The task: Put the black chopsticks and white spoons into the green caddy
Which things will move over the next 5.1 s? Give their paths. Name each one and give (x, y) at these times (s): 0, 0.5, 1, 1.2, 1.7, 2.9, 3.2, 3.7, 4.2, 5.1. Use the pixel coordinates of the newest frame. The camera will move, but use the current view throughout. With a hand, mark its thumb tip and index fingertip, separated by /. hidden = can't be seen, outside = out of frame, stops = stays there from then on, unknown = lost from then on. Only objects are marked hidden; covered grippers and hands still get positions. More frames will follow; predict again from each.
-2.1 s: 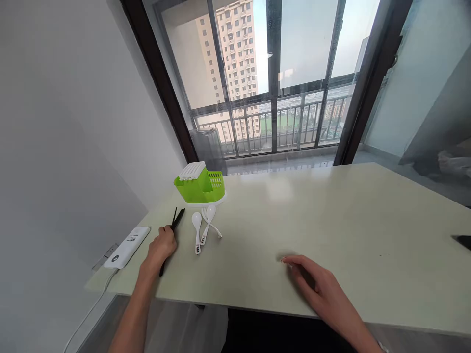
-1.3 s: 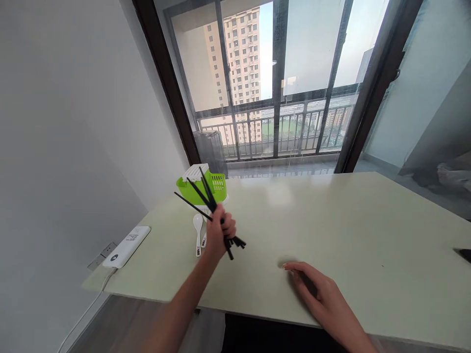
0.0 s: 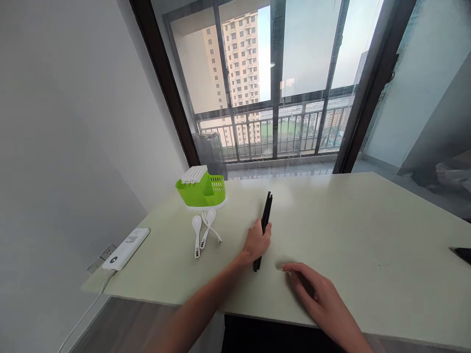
green utensil caddy: (201, 190) (201, 190) (201, 190) (201, 190) (201, 190) (201, 190) (201, 190) (207, 190) (221, 188) (281, 189)
pair of black chopsticks: (263, 229) (258, 244) stops
white plastic spoon: (197, 233) (197, 233) (202, 228) (203, 226) (207, 221) (269, 226) (287, 227) (281, 241) stops
white plastic spoon: (208, 226) (208, 226) (209, 222) (209, 220) (213, 218) (290, 223) (293, 223) (291, 235) stops
left hand: (272, 223)/(269, 229) (265, 236)/(261, 219) (221, 229)/(204, 214) (210, 232)/(197, 218) (207, 230)/(205, 232) (280, 246)/(284, 231) (285, 251)/(286, 228) (220, 177)/(210, 169) (216, 172)/(218, 170) (290, 171)/(287, 171)
right hand: (292, 277)/(283, 270) (291, 277)/(282, 270) (291, 275)/(282, 270) (292, 275)/(281, 270) (292, 275)/(281, 270) (304, 263)/(302, 246) (302, 265)/(299, 248) (302, 264)/(298, 249) (300, 265)/(295, 252) (299, 266)/(291, 255)

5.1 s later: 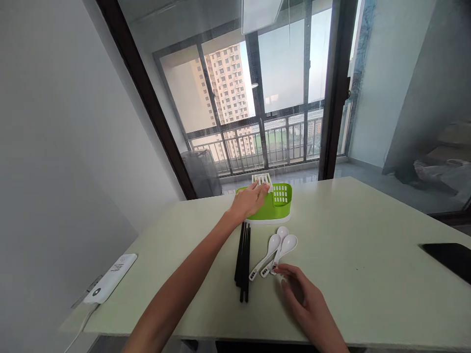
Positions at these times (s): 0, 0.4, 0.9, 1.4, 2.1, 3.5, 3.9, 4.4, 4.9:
pair of black chopsticks: (239, 257) (239, 257) (239, 257) (239, 257) (239, 257) (238, 259) (236, 261) (228, 252) (224, 238)
left hand: (268, 187)/(268, 185) (227, 208)/(228, 219) (212, 227)/(208, 242) (215, 232)/(210, 244) (218, 234)/(216, 245) (245, 254)/(238, 256) (244, 256)/(238, 259) (234, 250)/(232, 249) (226, 241)/(226, 240)
right hand: (283, 281)/(277, 270) (284, 281)/(277, 271) (284, 283)/(280, 279) (282, 287)/(282, 290) stops

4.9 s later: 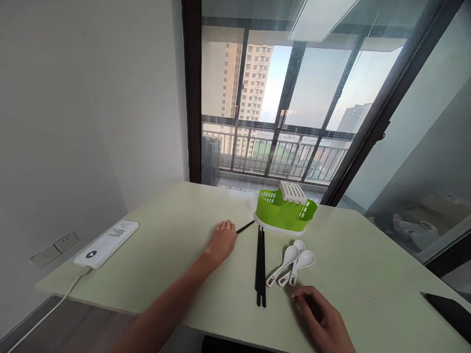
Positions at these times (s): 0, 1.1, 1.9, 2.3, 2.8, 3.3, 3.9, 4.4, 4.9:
pair of black chopsticks: (238, 231) (235, 230) (252, 225) (249, 230) (248, 229) (244, 227) (272, 178) (270, 192) (265, 187)
left hand: (236, 234)/(234, 233) (235, 231)/(234, 234) (257, 233)/(259, 245) (263, 241)/(264, 249) (261, 245)/(264, 248) (259, 242)/(262, 246) (254, 238)/(253, 238) (253, 238)/(253, 241) (247, 233)/(248, 237)
right hand: (298, 299)/(294, 299) (297, 299)/(294, 300) (249, 206)/(258, 223) (247, 209)/(261, 225) (260, 207)/(264, 215) (265, 201)/(273, 210) (291, 153)/(298, 161) (276, 178)/(277, 175) (270, 199)/(270, 200)

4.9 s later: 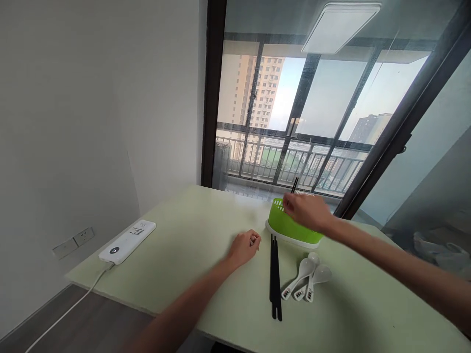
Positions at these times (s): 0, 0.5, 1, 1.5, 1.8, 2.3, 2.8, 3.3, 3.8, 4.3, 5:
pair of black chopsticks: (277, 278) (277, 278) (277, 278) (275, 277) (275, 276) (276, 265) (270, 219) (269, 222) (269, 225) (268, 224) (295, 185)
left hand: (260, 239)/(261, 243) (258, 240)/(259, 243) (258, 240)/(258, 243) (258, 242)/(259, 244) (258, 242)/(259, 243) (260, 242)/(261, 244) (268, 232)/(275, 241) (265, 235)/(268, 244) (265, 240)/(266, 243) (263, 239)/(264, 239) (256, 233)/(256, 237)
right hand: (286, 206)/(286, 208) (277, 267)/(279, 258) (271, 266)/(273, 260) (270, 268)/(272, 265) (269, 265)/(271, 260) (267, 253)/(268, 247) (267, 209)/(271, 219) (266, 218)/(274, 226) (273, 205)/(279, 214) (274, 200)/(276, 207) (302, 158)/(302, 164)

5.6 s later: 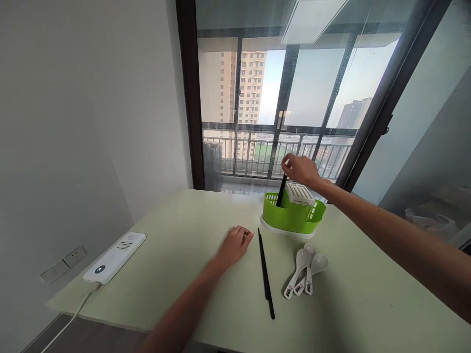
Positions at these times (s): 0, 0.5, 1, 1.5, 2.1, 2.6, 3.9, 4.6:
pair of black chopsticks: (266, 274) (266, 274) (265, 259) (259, 218) (261, 226) (262, 224) (276, 187) (276, 195)
left hand: (252, 234)/(252, 238) (248, 232)/(248, 235) (248, 231)/(249, 237) (257, 232)/(263, 235) (261, 243)/(261, 243) (261, 244)/(262, 243) (239, 218)/(244, 228) (243, 220)/(246, 231)
right hand: (283, 166)/(283, 163) (258, 252)/(258, 243) (252, 244)/(253, 236) (258, 216)/(263, 223) (258, 229)/(266, 236) (265, 204)/(271, 211) (281, 169)/(283, 163) (268, 188)/(267, 182)

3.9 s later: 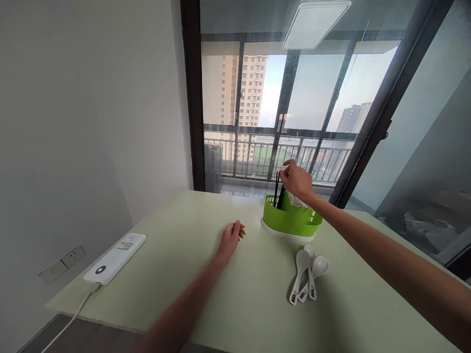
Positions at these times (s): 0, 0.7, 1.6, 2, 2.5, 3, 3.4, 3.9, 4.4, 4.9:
white plastic spoon: (315, 274) (315, 274) (315, 274) (320, 272) (302, 295) (280, 295) (287, 268) (297, 203) (285, 199) hidden
white plastic spoon: (300, 273) (300, 273) (300, 273) (300, 273) (288, 272) (260, 287) stops
white plastic spoon: (308, 271) (308, 271) (308, 271) (308, 271) (294, 268) (275, 277) (275, 267) stops
left hand: (240, 220)/(244, 230) (244, 222)/(247, 233) (246, 225)/(248, 234) (254, 233)/(254, 245) (259, 243)/(258, 250) (269, 261)/(272, 252) (266, 259)/(271, 253) stops
right hand: (282, 172)/(284, 165) (268, 190)/(268, 184) (308, 252)/(301, 252) (327, 261)/(320, 259) (293, 262)/(292, 262) (278, 259)/(273, 261) (301, 249)/(300, 259) (317, 187)/(312, 187) (293, 196)/(286, 198) (289, 210)/(283, 211)

